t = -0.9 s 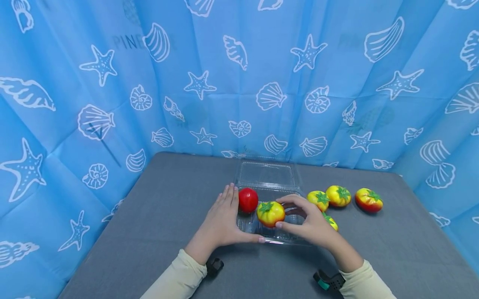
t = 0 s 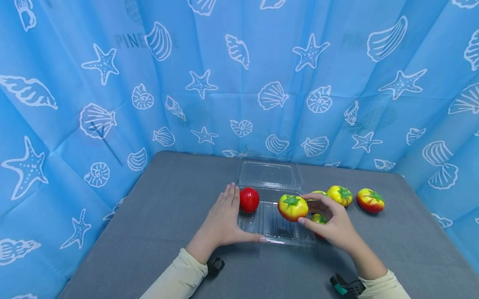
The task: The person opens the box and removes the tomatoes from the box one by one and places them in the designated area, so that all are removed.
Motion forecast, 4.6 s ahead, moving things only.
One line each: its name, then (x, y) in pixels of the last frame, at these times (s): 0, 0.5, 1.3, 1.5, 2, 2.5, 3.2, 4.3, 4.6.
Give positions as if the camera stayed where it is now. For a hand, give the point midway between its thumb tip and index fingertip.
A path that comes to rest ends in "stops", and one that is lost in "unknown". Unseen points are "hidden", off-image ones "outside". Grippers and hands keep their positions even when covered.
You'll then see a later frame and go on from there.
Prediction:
yellow-red tomato with green top: (293, 207) (309, 206) (341, 206) (347, 209) (358, 212) (371, 217) (383, 221) (383, 225) (382, 225)
right hand: (306, 208) (323, 207) (355, 210) (362, 212) (372, 215) (385, 220) (394, 223) stops

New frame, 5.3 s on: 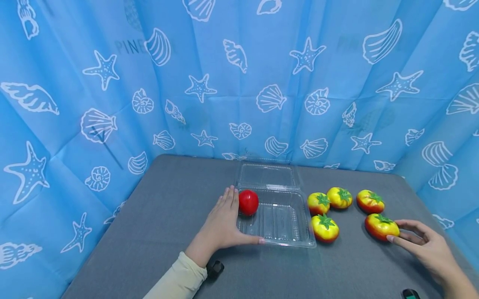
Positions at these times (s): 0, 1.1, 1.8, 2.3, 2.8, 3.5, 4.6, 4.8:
right hand: (394, 227) (395, 228) (395, 226) (400, 220) (399, 208) (353, 186) (278, 195) (272, 199)

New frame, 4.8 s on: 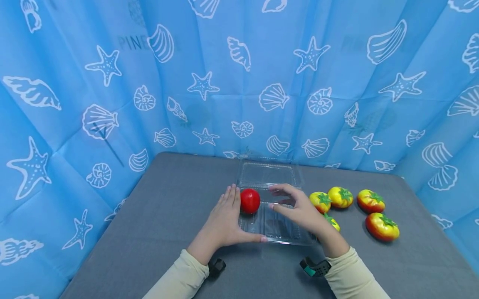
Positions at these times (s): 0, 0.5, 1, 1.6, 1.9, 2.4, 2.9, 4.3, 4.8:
red tomato: (250, 200) (250, 200) (250, 200) (250, 201) (250, 201) (251, 204) (251, 213) (252, 217) (251, 218)
right hand: (274, 198) (264, 201) (263, 203) (262, 202) (262, 202) (262, 203) (264, 207) (260, 215) (260, 216)

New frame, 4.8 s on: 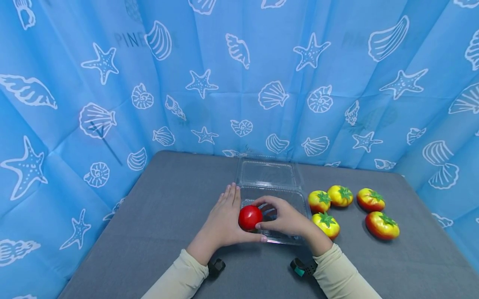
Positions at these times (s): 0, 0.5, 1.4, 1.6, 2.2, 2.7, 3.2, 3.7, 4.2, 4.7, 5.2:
red tomato: (250, 218) (250, 218) (252, 215) (252, 215) (257, 210) (263, 204) (274, 201) (287, 203) (298, 202) (306, 203) (321, 203)
right hand: (259, 216) (259, 216) (261, 213) (262, 212) (267, 209) (276, 203) (286, 202) (300, 202) (311, 203) (319, 204) (336, 204)

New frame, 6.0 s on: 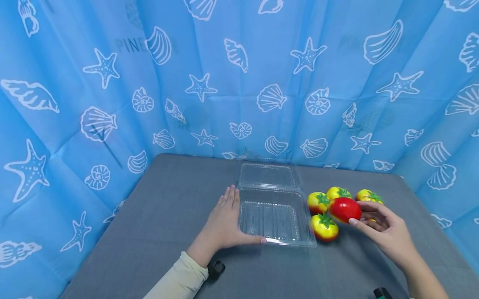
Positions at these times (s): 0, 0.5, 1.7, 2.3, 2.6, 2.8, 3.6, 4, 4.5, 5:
red tomato: (345, 210) (349, 213) (348, 214) (347, 215) (346, 216) (346, 216) (345, 216) (345, 217) (343, 220) (343, 220)
right hand: (359, 211) (362, 214) (361, 216) (359, 216) (359, 217) (358, 217) (358, 217) (355, 218) stops

